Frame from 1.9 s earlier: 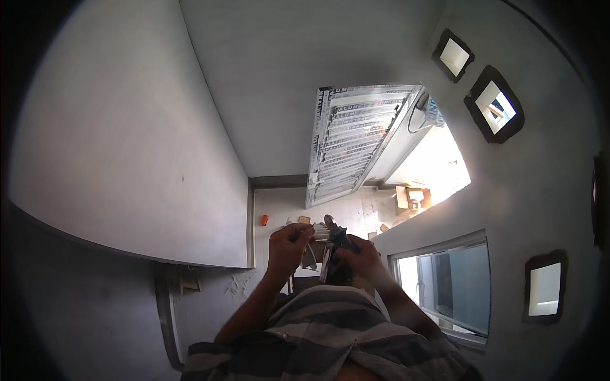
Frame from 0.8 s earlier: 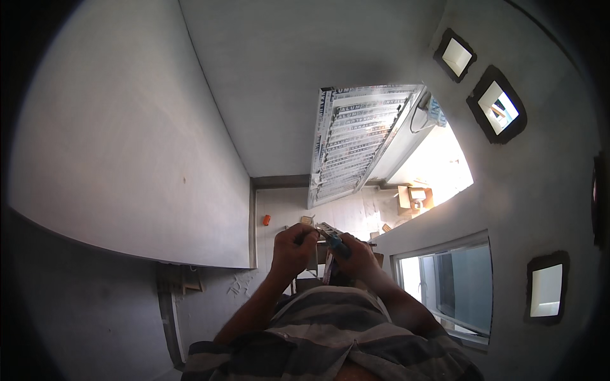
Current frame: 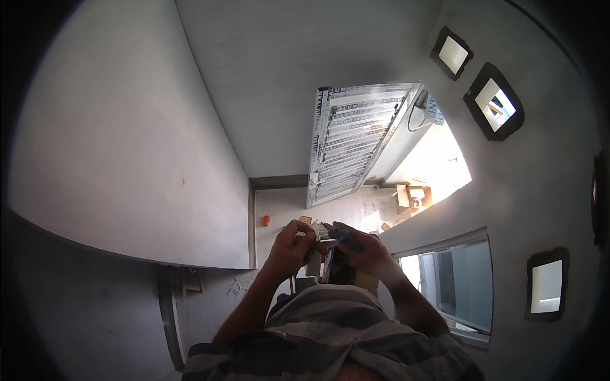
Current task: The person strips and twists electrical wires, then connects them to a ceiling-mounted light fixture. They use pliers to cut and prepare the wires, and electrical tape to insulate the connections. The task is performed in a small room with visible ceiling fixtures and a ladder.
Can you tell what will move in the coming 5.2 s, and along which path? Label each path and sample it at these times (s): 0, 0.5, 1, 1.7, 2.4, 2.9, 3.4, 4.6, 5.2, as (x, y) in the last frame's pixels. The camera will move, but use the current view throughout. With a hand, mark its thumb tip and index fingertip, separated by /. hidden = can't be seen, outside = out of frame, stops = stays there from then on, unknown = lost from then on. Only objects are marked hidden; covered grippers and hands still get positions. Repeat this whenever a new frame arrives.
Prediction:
blue-handled cutting pliers: (340, 235) (333, 240) (338, 244) (335, 247) (363, 245) (340, 273) hidden hidden hidden
round white recessed light fixture: (314, 260) (308, 266) (309, 265) (310, 266) (302, 260) (306, 248) (307, 255) (304, 250) (301, 251)
left hand: (312, 233)/(320, 235) (315, 238)/(316, 241) (316, 239)/(317, 238) (313, 243)/(317, 246) (288, 234)/(295, 238) (288, 238)/(292, 235) (296, 241)/(294, 241) (292, 234)/(294, 231) (289, 238)/(290, 234)
right hand: (341, 245)/(337, 224) (334, 249)/(330, 223) (334, 252)/(338, 238) (338, 256)/(335, 230) (357, 257)/(360, 254) (342, 283)/(349, 278) (339, 274)/(346, 273) (341, 267)/(345, 263) (354, 267)/(356, 263)

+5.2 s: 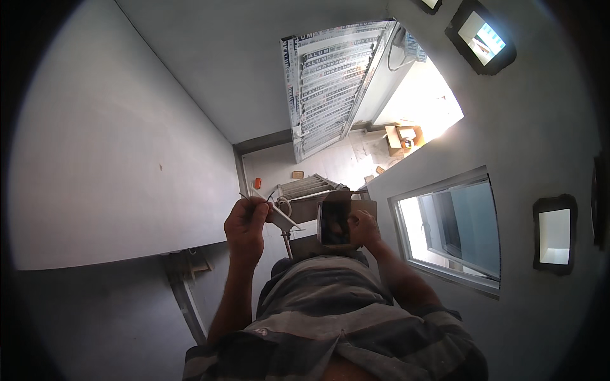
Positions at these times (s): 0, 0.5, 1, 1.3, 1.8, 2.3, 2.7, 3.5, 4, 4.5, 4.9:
blue-handled cutting pliers: hidden hidden hidden (343, 238) (365, 204) (387, 175) (322, 195) (319, 201) stops
round white recessed light fixture: (280, 217) (286, 224) (278, 215) (283, 221) (287, 208) (290, 209) (288, 205) (295, 218) (289, 226) (285, 200) (282, 193)
left hand: (263, 205)/(264, 201) (271, 208)/(273, 205) (266, 199)/(267, 195) (268, 205)/(269, 201) (267, 190)/(272, 189) (278, 189)/(276, 186) (284, 190)/(282, 186) (291, 192)/(288, 190) (285, 190)/(286, 191) (289, 192)/(281, 193) (299, 201)/(279, 200)
right hand: (348, 221)/(350, 216) (327, 236)/(332, 233) (328, 236)/(331, 233) (328, 230)/(337, 222) (381, 218)/(369, 205) (374, 194)/(371, 186) (325, 215)/(323, 194) (318, 215)/(317, 184) (318, 209)/(313, 177) (318, 208)/(313, 180) (318, 211)/(313, 183)

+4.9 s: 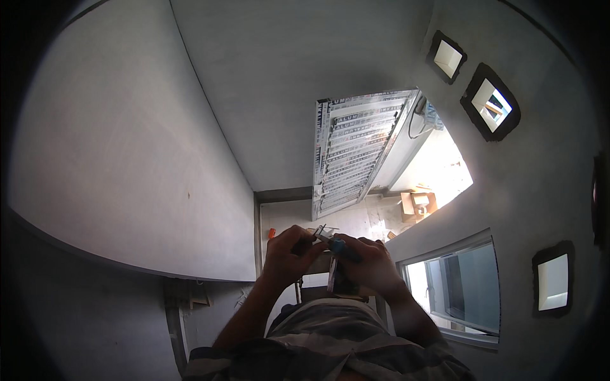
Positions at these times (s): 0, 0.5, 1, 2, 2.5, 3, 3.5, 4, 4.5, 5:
blue-handled cutting pliers: (338, 247) (340, 248) (339, 248) (342, 247) (347, 237) (354, 230) (338, 246) stops
round white recessed light fixture: (313, 238) (312, 240) (312, 234) (312, 237) (310, 240) (311, 266) (304, 268) (306, 268) (311, 238) (310, 232)
left hand: (325, 246)/(309, 243) (326, 248)/(310, 247) (320, 243)/(312, 241) (325, 245)/(308, 247) (323, 245)/(300, 245) (312, 237)/(315, 234) (318, 244)/(316, 243) (318, 240)/(315, 239) (317, 239)/(314, 240) (325, 244)/(311, 239)
right hand: (339, 256)/(338, 234) (343, 263)/(340, 235) (341, 258)/(340, 234) (343, 258)/(341, 234) (344, 249)/(348, 229) (350, 245)/(349, 232) (340, 256)/(339, 230) stops

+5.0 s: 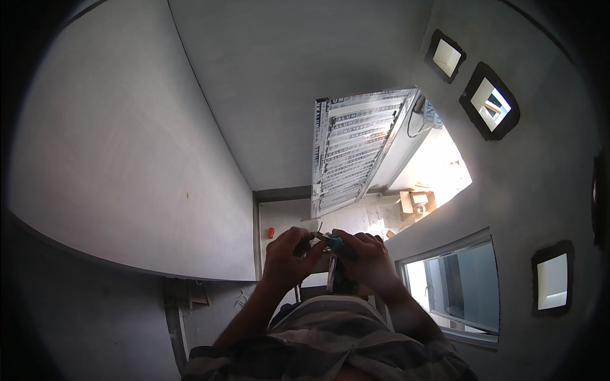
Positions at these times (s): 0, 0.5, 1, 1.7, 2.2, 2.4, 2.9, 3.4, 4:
blue-handled cutting pliers: (335, 244) (337, 244) (345, 232) hidden hidden hidden hidden hidden hidden
round white recessed light fixture: (309, 232) (308, 230) (308, 236) (310, 258) (313, 249) (310, 263) (317, 287) (334, 284) (333, 280)
left hand: (323, 244)/(310, 239) (324, 244)/(306, 245) (322, 240)/(297, 246) (307, 239)/(310, 236) (308, 241)/(310, 240) (308, 249)/(309, 251) (321, 276)/(319, 280) (331, 273)/(329, 270) (340, 270)/(339, 265)
right hand: (338, 255)/(336, 230) (340, 254)/(338, 230) (342, 242)/(345, 226) (346, 291)/(352, 283) (340, 293)/(347, 289) (340, 274)/(340, 265) (331, 283)/(326, 279) (338, 276)/(340, 274) (351, 262)/(350, 269)

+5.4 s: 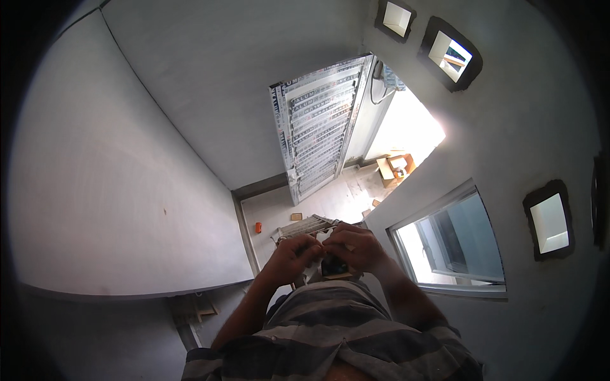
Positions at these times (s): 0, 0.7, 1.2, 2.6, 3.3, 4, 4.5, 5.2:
round white recessed light fixture: (314, 262) (315, 252) (316, 258) (310, 254) (322, 244) (333, 241) (335, 236) (354, 202)
left hand: (318, 249)/(321, 251) (320, 247)/(320, 245) (321, 249)/(323, 249) (319, 256)/(320, 250) (326, 240)/(327, 234) (337, 222)/(340, 216) (346, 213)/(345, 207) (359, 155)/(359, 154)
right hand: (328, 249)/(326, 242) (331, 236)/(335, 242) (331, 246)/(330, 242) (327, 251)/(326, 245) (328, 225)/(334, 230) (347, 212)/(350, 211) (359, 191)/(364, 198) (389, 211)/(389, 197)

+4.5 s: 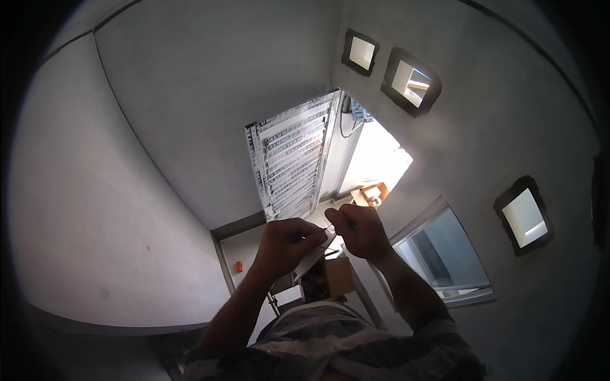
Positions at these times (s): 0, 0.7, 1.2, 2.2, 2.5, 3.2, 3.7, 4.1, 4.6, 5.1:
round white recessed light fixture: (313, 257) (326, 224) (365, 233) (431, 240) (472, 240) (524, 255) (525, 274) (566, 198) (569, 170) (563, 132)
left hand: (321, 236)/(320, 232) (327, 185)/(327, 184) (393, 187)/(391, 182) unknown
right hand: (331, 216)/(336, 223) (356, 228)/(355, 217) (416, 193)/(411, 177) (463, 190)/(465, 185) (499, 189)/(504, 180) (556, 179)/(572, 178) (556, 192)/(576, 186) unknown

